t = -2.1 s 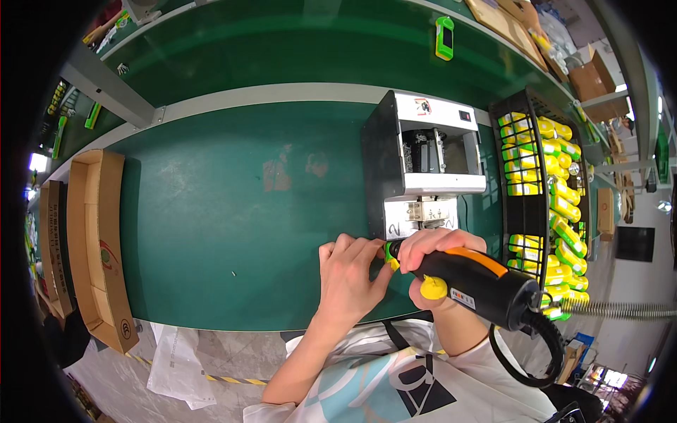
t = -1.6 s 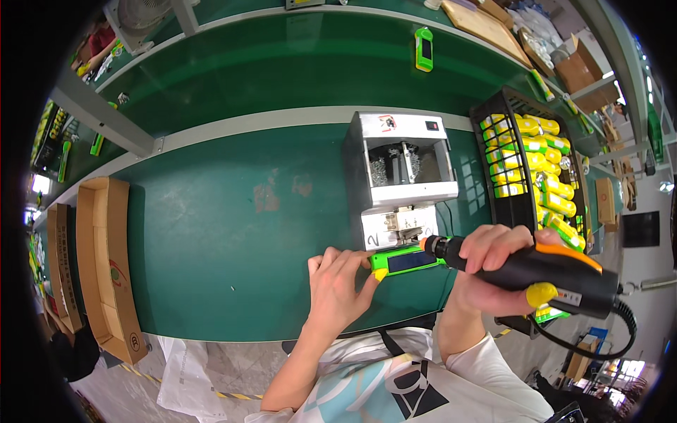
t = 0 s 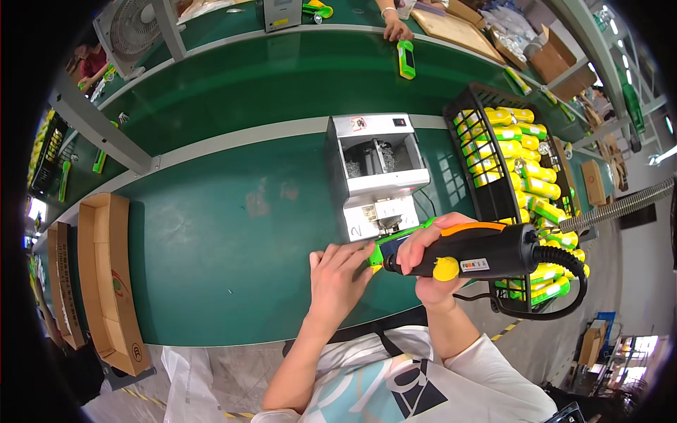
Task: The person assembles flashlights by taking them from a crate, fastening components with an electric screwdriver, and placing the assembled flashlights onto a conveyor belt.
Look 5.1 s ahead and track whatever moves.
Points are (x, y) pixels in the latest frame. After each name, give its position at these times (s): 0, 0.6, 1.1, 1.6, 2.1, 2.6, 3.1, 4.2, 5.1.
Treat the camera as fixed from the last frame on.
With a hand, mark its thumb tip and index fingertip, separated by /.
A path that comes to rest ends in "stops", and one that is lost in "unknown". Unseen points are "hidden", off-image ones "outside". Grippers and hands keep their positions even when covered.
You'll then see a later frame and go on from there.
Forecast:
black and orange electric screwdriver: (465, 252) (452, 259) (411, 275) (391, 250) (500, 235) (523, 262) (523, 284) (502, 287) (524, 335)
green and yellow flashlight: (404, 239) (401, 238) (411, 240) (409, 241) (252, 265) (274, 52) (284, 66) hidden (424, 68)
left hand: (370, 270)/(371, 246) (371, 272)/(372, 248) (367, 274)/(368, 250) (353, 275)/(355, 256) (242, 263)/(230, 248) (262, 85)/(250, 75) (270, 95)/(263, 78) (433, 77)/(443, 68) (559, 275)/(565, 253)
right hand: (454, 262)/(437, 219) (424, 270)/(422, 228) (366, 285)/(388, 253) (361, 263)/(374, 245) (465, 260)/(476, 220) (487, 262)/(502, 235) (490, 275)/(504, 247) (487, 301)/(511, 256) (511, 351)/(538, 317)

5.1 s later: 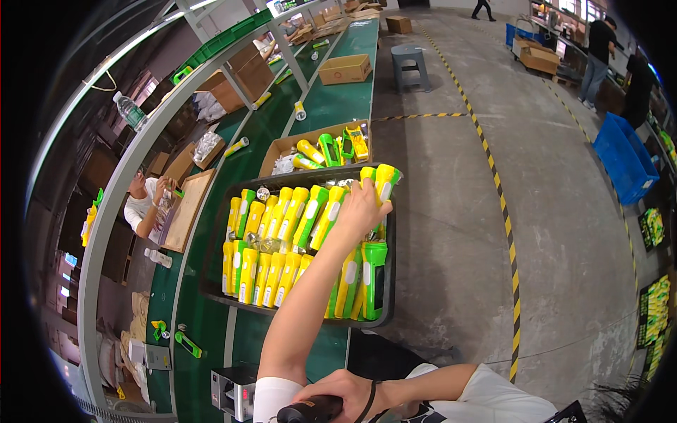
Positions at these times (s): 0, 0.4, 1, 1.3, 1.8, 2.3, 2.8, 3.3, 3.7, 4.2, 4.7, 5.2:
black and orange electric screwdriver: (313, 409) (308, 413) (310, 410) (311, 403) (330, 397) (297, 360) (274, 383) (276, 380) (274, 399) (277, 387) (271, 389) (255, 378)
green and yellow flashlight: (382, 190) (375, 190) (369, 183) (370, 162) (253, 279) outside outside outside outside (281, 412) (276, 414) outside
green and yellow flashlight: (366, 185) (357, 185) (350, 174) (351, 154) (230, 275) outside outside stops
left hand: (388, 206)/(366, 190) (378, 209)/(364, 187) (367, 203)/(361, 176) (366, 184)/(361, 157) (263, 306)/(246, 277) outside outside outside outside/(278, 421) (293, 417)/(269, 409) (295, 418)/(256, 404) outside
right hand: outside/(293, 403) outside/(290, 402) outside/(292, 400) (315, 421)/(292, 394) (328, 422)/(303, 400) (294, 382)/(285, 361) (275, 391)/(266, 374) (276, 387)/(270, 370) outside/(259, 403) (292, 412)/(261, 394) (280, 410)/(261, 394) (259, 396)/(249, 370)

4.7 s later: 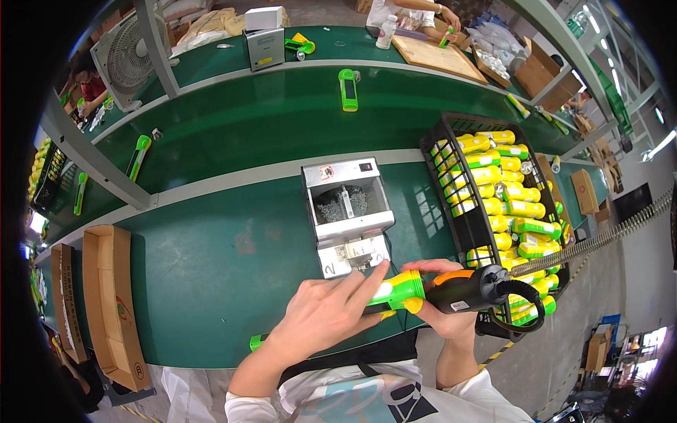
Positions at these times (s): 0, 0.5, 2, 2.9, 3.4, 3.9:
black and orange electric screwdriver: (461, 291) (506, 282) (454, 262) (427, 278) (399, 271) (388, 266)
green and yellow flashlight: (381, 294) (338, 356) (290, 298) (309, 307) (322, 302) (322, 301)
left hand: (378, 317)/(386, 262) (343, 370)/(356, 323) (289, 314)/(289, 294) (299, 324)/(308, 298) (316, 322)/(321, 295) (316, 322)/(320, 296)
right hand: (404, 303)/(415, 267) (478, 295)/(475, 254) (477, 277)/(441, 210) (432, 296)/(418, 225) (411, 285)/(378, 227) (393, 274)/(371, 228)

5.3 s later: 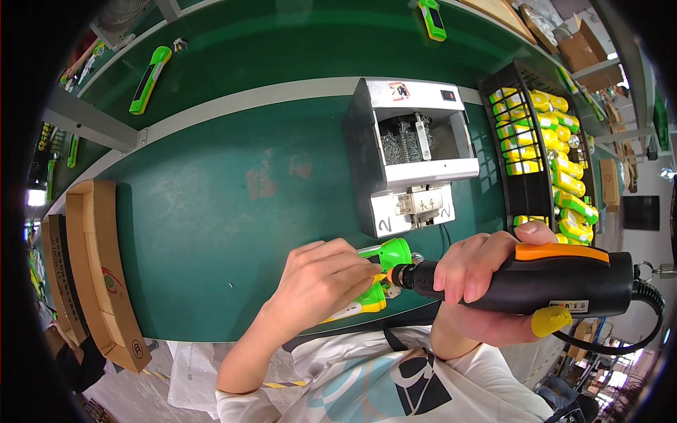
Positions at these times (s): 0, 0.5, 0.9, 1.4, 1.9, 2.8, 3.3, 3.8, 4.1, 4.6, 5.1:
black and orange electric screwdriver: (529, 282) (530, 287) (529, 288) (527, 293) (515, 274) (485, 280) (464, 294) (562, 282) (561, 253) (552, 248) (546, 256)
left hand: (367, 280)/(372, 268) (367, 279)/(372, 268) (366, 280)/(371, 269) (366, 282)/(376, 266) (335, 288)/(340, 272) (335, 288)/(341, 273) (335, 288)/(341, 270) (339, 284)/(340, 271) (349, 282)/(346, 265) (346, 284)/(348, 262) (337, 282)/(359, 256)
right hand: (562, 299)/(528, 228) (563, 325)/(533, 229) (554, 330)/(534, 235) (549, 367)/(527, 249) (520, 276)/(509, 227) (430, 320)/(468, 242) (431, 328)/(438, 265) (590, 336)/(593, 232) (586, 297)/(573, 201) (563, 288)/(547, 201) (557, 295)/(533, 197)

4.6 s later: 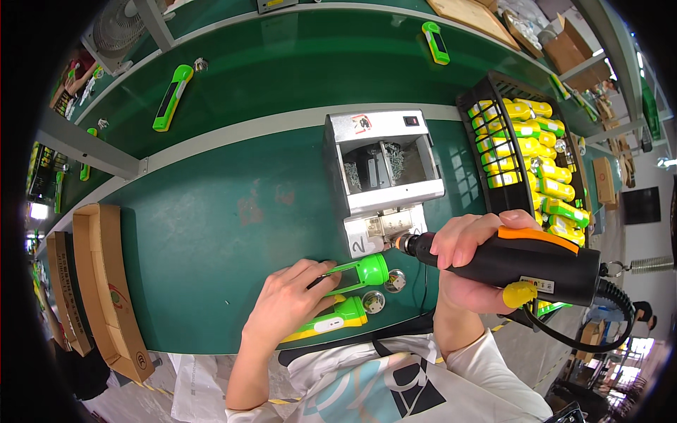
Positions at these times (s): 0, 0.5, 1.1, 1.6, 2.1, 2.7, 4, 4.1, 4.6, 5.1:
black and orange electric screwdriver: (510, 262) (502, 271) (477, 291) (461, 301) (442, 321) (518, 295) (501, 285) (489, 300) (345, 296) (333, 287)
left hand: (331, 300)/(331, 280) (323, 299)/(341, 275) (330, 294)/(346, 269) (330, 292)/(348, 268) (331, 293)/(349, 269) (327, 294)/(344, 268) (297, 297)/(300, 283) (300, 294)/(301, 280) (302, 291)/(294, 249) (301, 293)/(297, 250)
right hand: (522, 301)/(505, 216) (512, 308)/(490, 214) (491, 326)/(462, 240) (459, 345)/(445, 255) (387, 343)/(409, 299) (541, 346)/(538, 250) (524, 316)/(496, 232) (521, 338)/(493, 251) (310, 310)/(326, 249) (335, 328)/(320, 235)

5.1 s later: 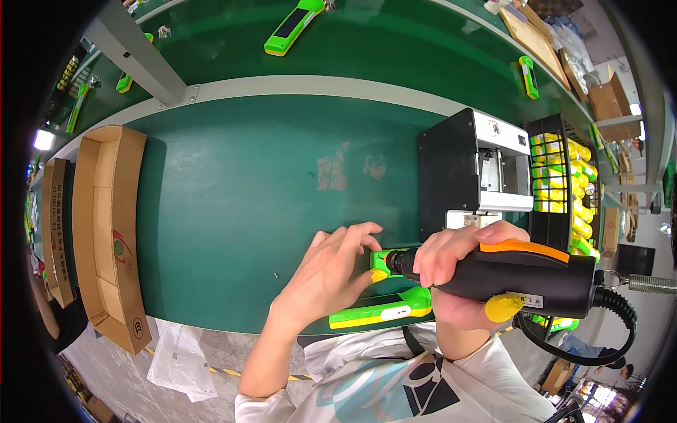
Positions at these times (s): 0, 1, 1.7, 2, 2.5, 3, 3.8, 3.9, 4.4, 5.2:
black and orange electric screwdriver: (504, 276) (456, 299) (582, 282) (580, 280) (580, 287) (541, 306) (502, 314) (492, 323) (479, 323) (575, 307)
green and yellow flashlight: (410, 262) hidden (414, 259) (409, 260) (414, 260) (436, 257) (439, 260) (438, 259) (422, 260) (331, 143)
left hand: (364, 276)/(379, 230) (367, 268)/(377, 221) (359, 279)/(368, 260) (355, 279)/(367, 263) (360, 277)/(376, 259) (384, 275)/(398, 257) (391, 277)/(407, 254) (391, 276)/(408, 253) (393, 276)/(410, 255) (295, 185)/(285, 156)
right hand: (512, 313)/(479, 224) (387, 321)/(411, 269) (595, 309)/(589, 246) (583, 311)/(575, 240) (575, 317)/(564, 243) (542, 348)/(524, 267) (498, 361)/(493, 278) (481, 370)/(481, 288) (439, 347)/(451, 288) (574, 328)/(565, 280)

